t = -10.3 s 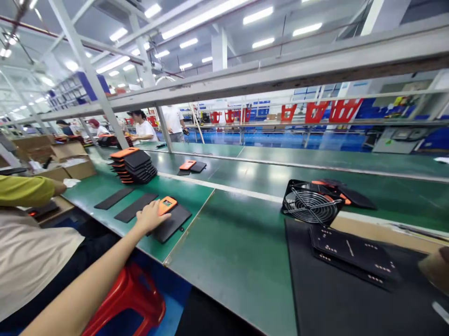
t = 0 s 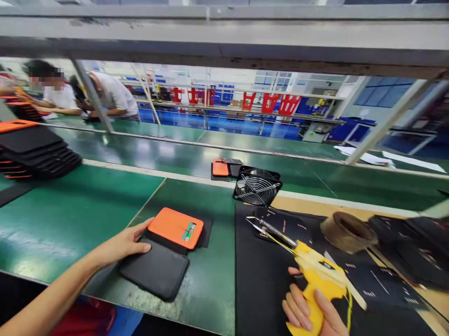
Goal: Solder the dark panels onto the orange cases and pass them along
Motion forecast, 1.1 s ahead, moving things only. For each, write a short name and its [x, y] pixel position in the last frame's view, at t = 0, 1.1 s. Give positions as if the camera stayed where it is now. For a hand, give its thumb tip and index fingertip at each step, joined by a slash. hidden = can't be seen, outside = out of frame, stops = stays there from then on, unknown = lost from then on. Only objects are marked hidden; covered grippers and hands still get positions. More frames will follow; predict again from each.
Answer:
orange case with black flap: [175, 229] [205, 253]
yellow soldering gun: [316, 273] [356, 293]
left hand: [154, 246]/[163, 221] [250, 245]/[248, 248]
right hand: [314, 287]/[298, 271] [352, 298]/[327, 277]

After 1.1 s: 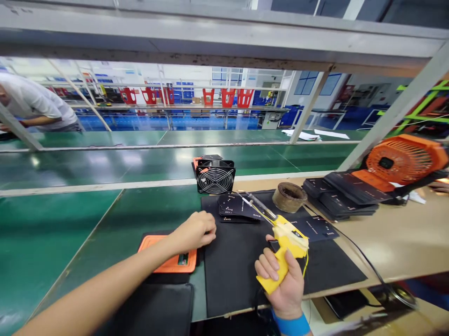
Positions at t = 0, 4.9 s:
yellow soldering gun: [288, 243] [291, 284]
left hand: [213, 232]/[212, 236] [176, 246]/[180, 246]
right hand: [285, 247]/[270, 238] [285, 295]/[270, 282]

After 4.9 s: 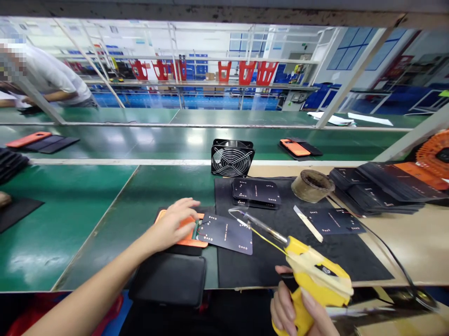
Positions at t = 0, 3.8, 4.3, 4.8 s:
orange case with black flap: [182, 230] [201, 138] stops
orange case with black flap: hidden [54, 211] [57, 218] [175, 231]
yellow soldering gun: [312, 273] hidden hidden [306, 230]
left hand: [190, 222]/[193, 222] [115, 204]/[117, 193] [80, 214]/[62, 218] [195, 240]/[202, 212]

